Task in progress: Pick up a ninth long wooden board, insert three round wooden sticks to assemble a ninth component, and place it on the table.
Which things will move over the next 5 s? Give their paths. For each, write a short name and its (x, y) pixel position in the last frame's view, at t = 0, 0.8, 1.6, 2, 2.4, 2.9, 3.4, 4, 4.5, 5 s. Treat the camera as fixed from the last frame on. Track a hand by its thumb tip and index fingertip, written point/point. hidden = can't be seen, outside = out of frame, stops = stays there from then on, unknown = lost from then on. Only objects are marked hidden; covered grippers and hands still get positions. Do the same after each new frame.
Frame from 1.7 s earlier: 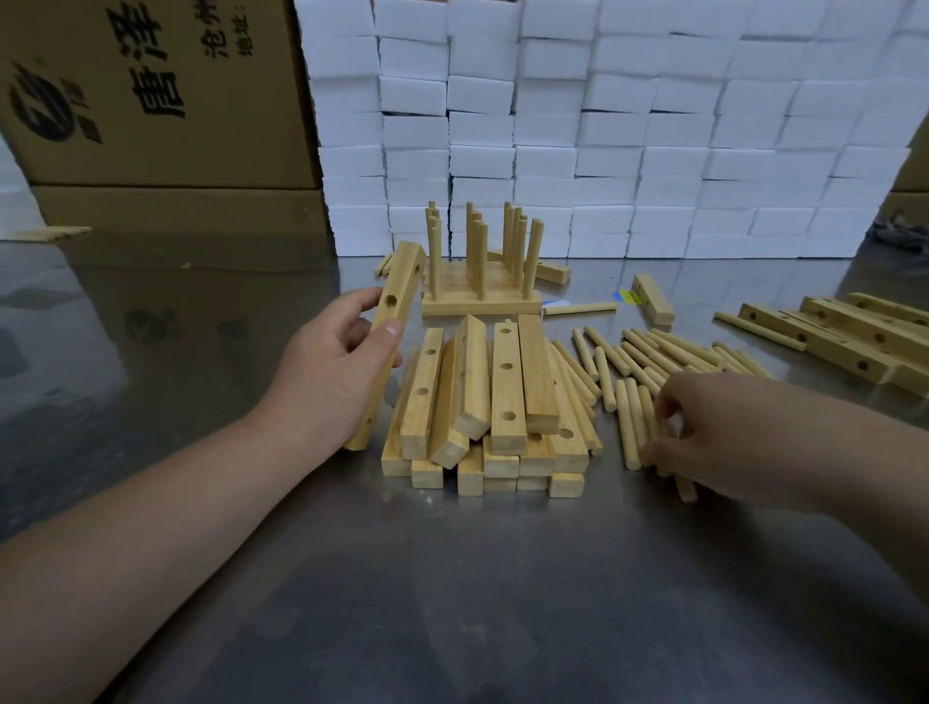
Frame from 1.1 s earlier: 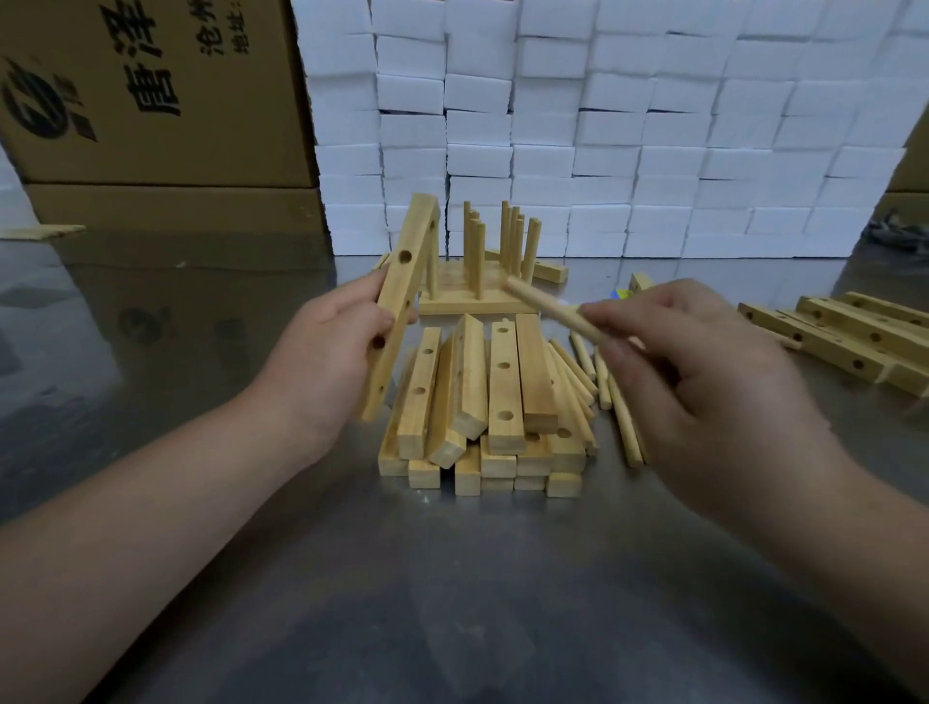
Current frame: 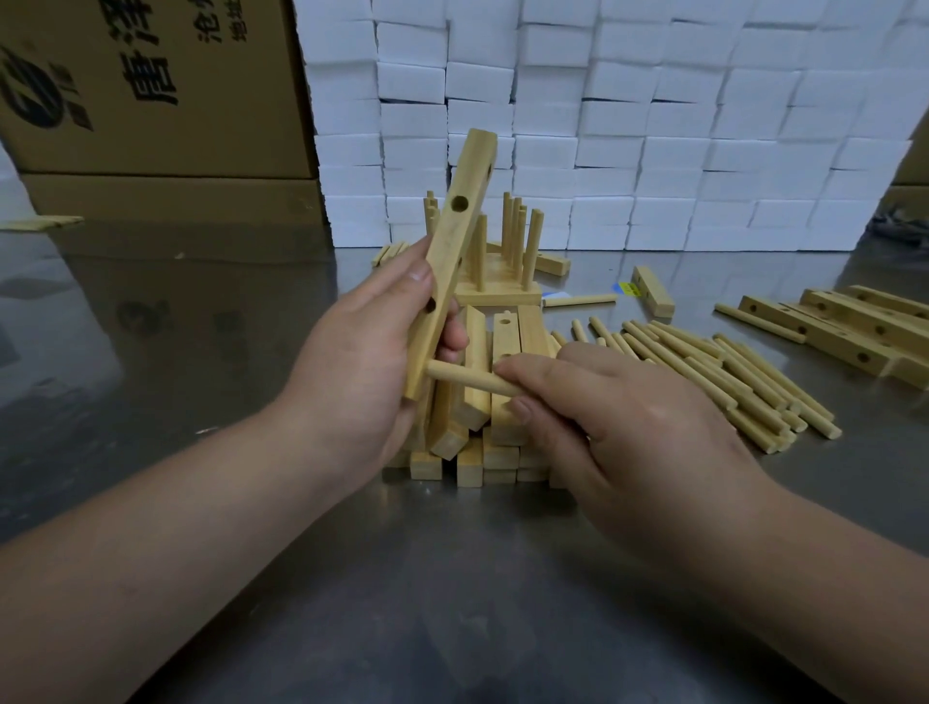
long wooden board with holes: (450, 266) (457, 243) (420, 232) (433, 236) (441, 237) (489, 269) (485, 266) (485, 265) (487, 263) (505, 261)
round wooden stick: (493, 383) (502, 384) (484, 338) (489, 349) (492, 355) (508, 410) (480, 400) (498, 400) (503, 399) (517, 411)
round wooden stick: (628, 415) (628, 415) (628, 415) (627, 411) (636, 399) (563, 298) (566, 303) (563, 303) (563, 304) (578, 306)
left hand: (429, 257)/(479, 231) (421, 237)/(478, 244) (381, 278)/(417, 314) (394, 279)/(418, 315) (398, 284)/(421, 321) (430, 312)/(480, 282) (410, 304)/(462, 277) (434, 308)/(470, 266) (448, 303)/(474, 263) (450, 310)/(488, 262)
right hand: (511, 397)/(486, 383) (516, 385)/(489, 391) (634, 375)/(655, 404) (586, 433)/(646, 423) (635, 398)/(677, 429) (610, 337)/(585, 340) (613, 343)/(593, 348) (606, 333)/(581, 306) (605, 338)/(579, 293) (615, 334)/(570, 300)

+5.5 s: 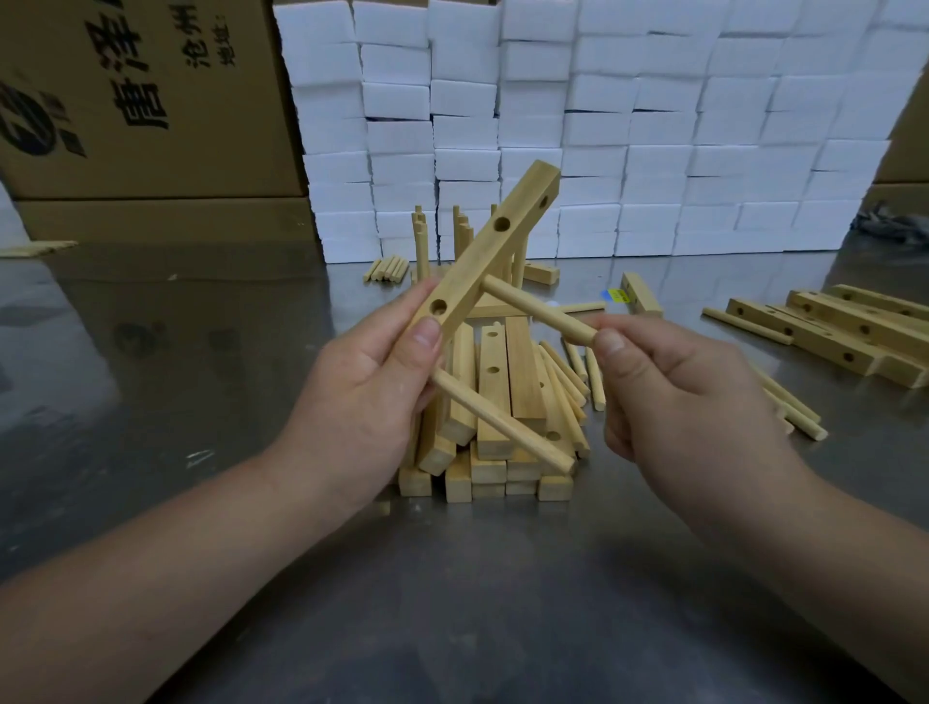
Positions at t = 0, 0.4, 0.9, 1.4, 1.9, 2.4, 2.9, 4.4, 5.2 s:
long wooden board with holes: (478, 277) (429, 269) (432, 285) (442, 292) (463, 308) (464, 305) (482, 303) (463, 336) (509, 341)
round wooden stick: (504, 421) (454, 388) (455, 400) (453, 413) (456, 433) (456, 435) (483, 446) (298, 278) (407, 251)
round wooden stick: (555, 318) (508, 299) (513, 314) (517, 331) (537, 356) (539, 358) (562, 366) (433, 241) (511, 243)
round wooden stick: (629, 425) (629, 425) (629, 419) (607, 310) (595, 291) (598, 290) (616, 294) (562, 201) (615, 241)
left hand: (431, 327)/(469, 291) (384, 291)/(423, 284) (381, 306)/(423, 298) (390, 312)/(433, 310) (407, 329)/(450, 313) (416, 326)/(458, 313) (431, 332)/(467, 306) (389, 320)/(424, 366) (412, 337)/(413, 315)
right hand: (586, 320)/(544, 329) (650, 285)/(610, 305) (596, 432)/(661, 442) (638, 337)/(655, 366) (630, 317)/(603, 319) (631, 312)/(602, 296) (622, 311)/(595, 284) (590, 367)/(600, 245) (609, 340)/(579, 327)

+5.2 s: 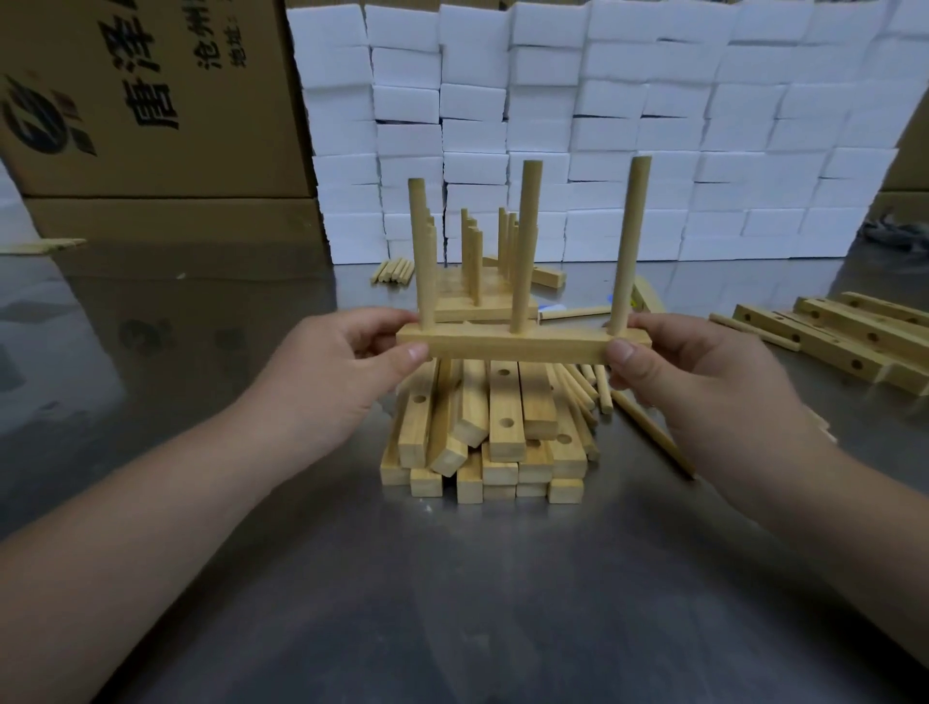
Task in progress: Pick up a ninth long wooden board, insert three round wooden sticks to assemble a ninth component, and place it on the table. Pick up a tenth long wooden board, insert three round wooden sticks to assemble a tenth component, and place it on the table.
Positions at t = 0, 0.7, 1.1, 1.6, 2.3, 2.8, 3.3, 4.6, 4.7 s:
long wooden board with holes: (523, 344) (413, 297) (465, 311) (480, 321) (480, 319) (479, 319) (477, 316) stops
round wooden stick: (422, 254) (328, 261) (412, 264) (431, 272) (428, 276) (429, 274) (428, 272) (427, 264) (427, 264)
round wooden stick: (525, 247) (398, 234) (468, 259) (483, 274) (480, 273) (478, 273) (477, 270) (478, 260) (478, 260)
round wooden stick: (630, 247) (455, 215) (515, 257) (528, 269) (527, 268) (527, 268) (525, 266) (529, 250) (529, 250)
round wooden stick: (653, 434) (653, 434) hidden hidden hidden hidden hidden (657, 350) (647, 330)
left hand: (425, 339)/(427, 317) (350, 315)/(341, 303) (412, 307)/(402, 303) (437, 320)/(416, 322) (438, 317)/(422, 323) (435, 312)/(422, 317) (431, 308)/(421, 313) (435, 356)/(437, 376) (421, 350)/(420, 370)
right hand: (623, 344)/(592, 331) (620, 330)/(598, 332) (609, 339)/(592, 364) (604, 343)/(584, 368) (597, 348)/(587, 380) (590, 359)/(578, 382) (587, 375)/(571, 385) (650, 344)/(629, 329) (644, 331)/(616, 309)

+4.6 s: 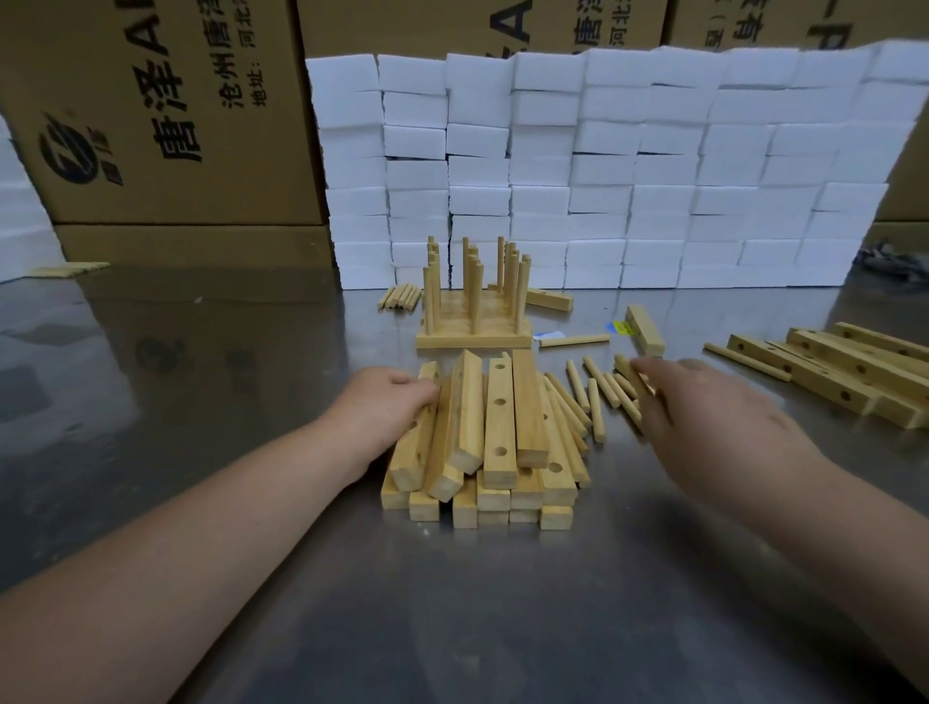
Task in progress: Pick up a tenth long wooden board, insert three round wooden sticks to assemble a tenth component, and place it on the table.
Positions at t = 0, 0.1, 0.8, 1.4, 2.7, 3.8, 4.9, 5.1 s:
long wooden board with holes: (417, 424) (413, 418) (468, 395) (469, 398) (464, 402) (429, 294) (501, 317) (505, 318)
round wooden stick: (639, 386) (627, 369) (592, 373) (599, 374) (578, 373) (521, 218) (628, 256) (628, 269)
round wooden stick: hidden hidden hidden hidden hidden (676, 439) (582, 349) (581, 354)
left hand: (435, 384)/(437, 403) (423, 378)/(421, 398) (513, 371)/(536, 301) (519, 372)/(543, 309) (513, 371)/(542, 320) (410, 299)/(443, 330) (455, 346)/(525, 302) (464, 340)/(521, 298)
right hand: (639, 376)/(620, 361) (631, 365)/(606, 342) (594, 398)/(577, 333) (599, 392)/(566, 343) (579, 369)/(554, 403) (665, 403)/(683, 427) (614, 371)/(581, 360) (609, 378)/(570, 356)

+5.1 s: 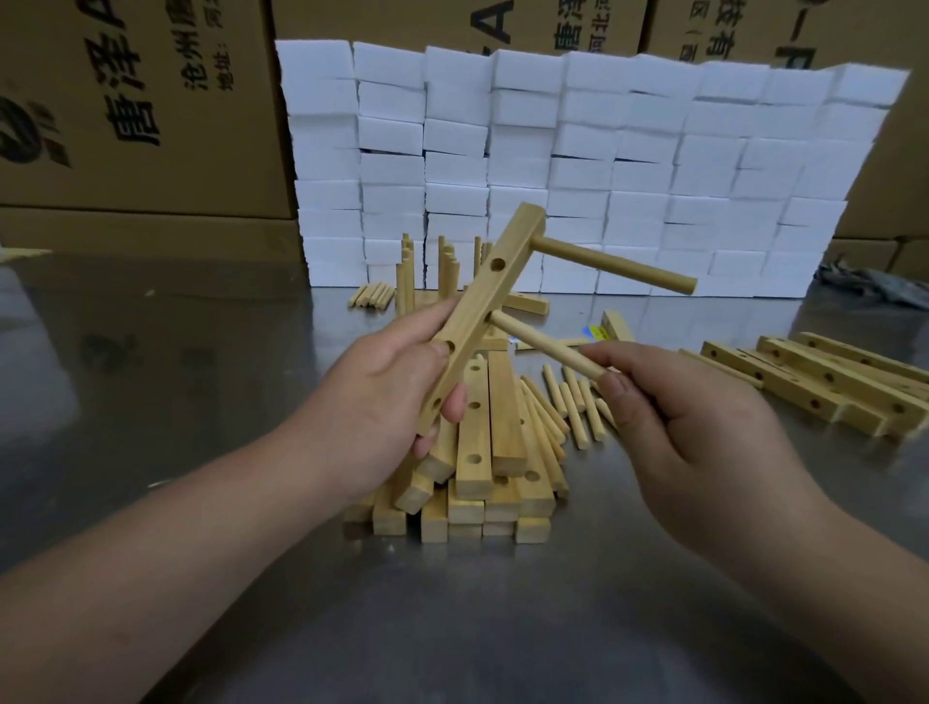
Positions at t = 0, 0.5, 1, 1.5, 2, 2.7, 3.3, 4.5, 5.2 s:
long wooden board with holes: (482, 316) (490, 317) (496, 316) (461, 290) (436, 298) (439, 296) (451, 298) (471, 285) (464, 321)
round wooden stick: (614, 264) (629, 268) (644, 280) (588, 218) (538, 217) (523, 217) (545, 224) (590, 213) (595, 202)
round wooden stick: (563, 354) (581, 354) (578, 360) (553, 315) (519, 297) (525, 286) (538, 298) (564, 307) (539, 247)
round wooden stick: hidden hidden hidden hidden (627, 432) (510, 389) (520, 394) (528, 406) (471, 297)
left hand: (437, 337)/(500, 294) (467, 334)/(510, 281) (475, 340)/(520, 271) (434, 298)/(478, 259) (405, 301)/(449, 289) (419, 319)/(465, 341) (431, 320)/(477, 345) (449, 312)/(497, 294) (428, 325)/(468, 342)
right hand: (592, 380)/(551, 357) (600, 389)/(591, 360) (612, 364)/(582, 399) (606, 380)/(602, 331) (616, 447)/(663, 465) (565, 413)/(516, 395) (564, 409)/(526, 387) (555, 420)/(535, 433) (631, 343)/(620, 311)

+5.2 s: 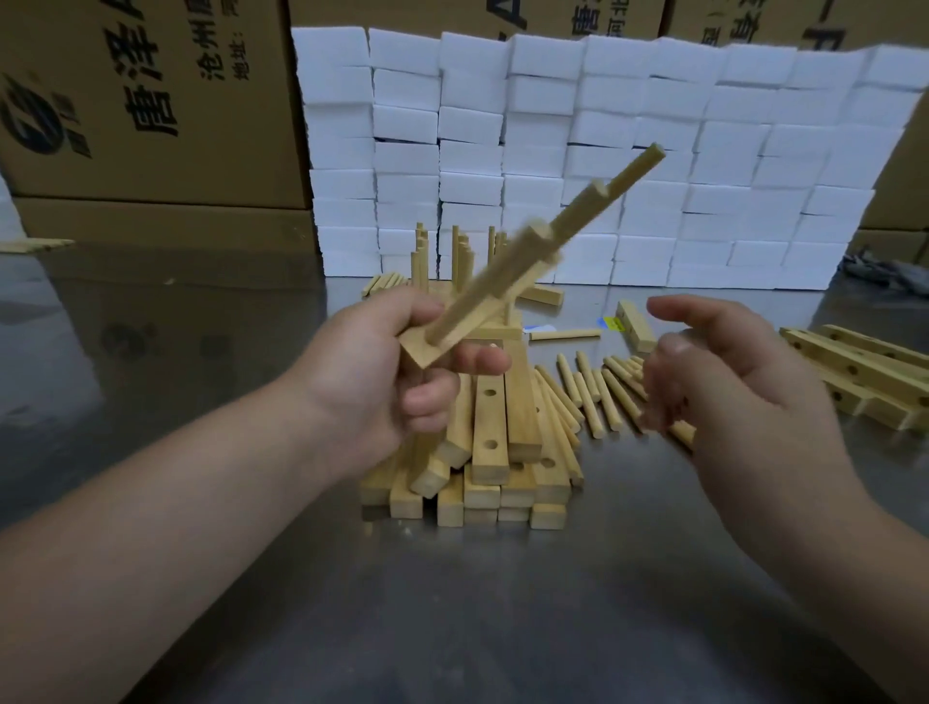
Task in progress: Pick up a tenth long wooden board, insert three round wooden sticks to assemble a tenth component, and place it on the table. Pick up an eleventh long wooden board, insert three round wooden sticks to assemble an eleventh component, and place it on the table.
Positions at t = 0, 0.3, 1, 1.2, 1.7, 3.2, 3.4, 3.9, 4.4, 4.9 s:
long wooden board with holes: (482, 308) (519, 345) (552, 341) (527, 334) (399, 352) (467, 337) stops
round wooden stick: (617, 186) (640, 232) (668, 249) (639, 252) (462, 298) (519, 292) stops
round wooden stick: (559, 232) (538, 243) (555, 251) (530, 252) (402, 299) (467, 291) stops
round wooden stick: (489, 283) (426, 243) (460, 244) (437, 244) (341, 297) (417, 289) stops
left hand: (445, 312)/(486, 328) (448, 326)/(495, 350) (457, 332)/(467, 295) (435, 325)/(441, 292) (343, 348)/(332, 334) (421, 326)/(410, 334) (420, 324)/(409, 329) (421, 321)/(413, 327) (429, 320)/(412, 306) (428, 320)/(408, 310)
right hand: (652, 330)/(641, 297) (618, 357)/(623, 281) (632, 335)/(612, 341) (638, 340)/(636, 301) (639, 347)/(623, 334) (617, 357)/(600, 375) (616, 362)/(598, 380) (614, 370)/(601, 387) (612, 371)/(607, 388) (627, 368)/(622, 376)

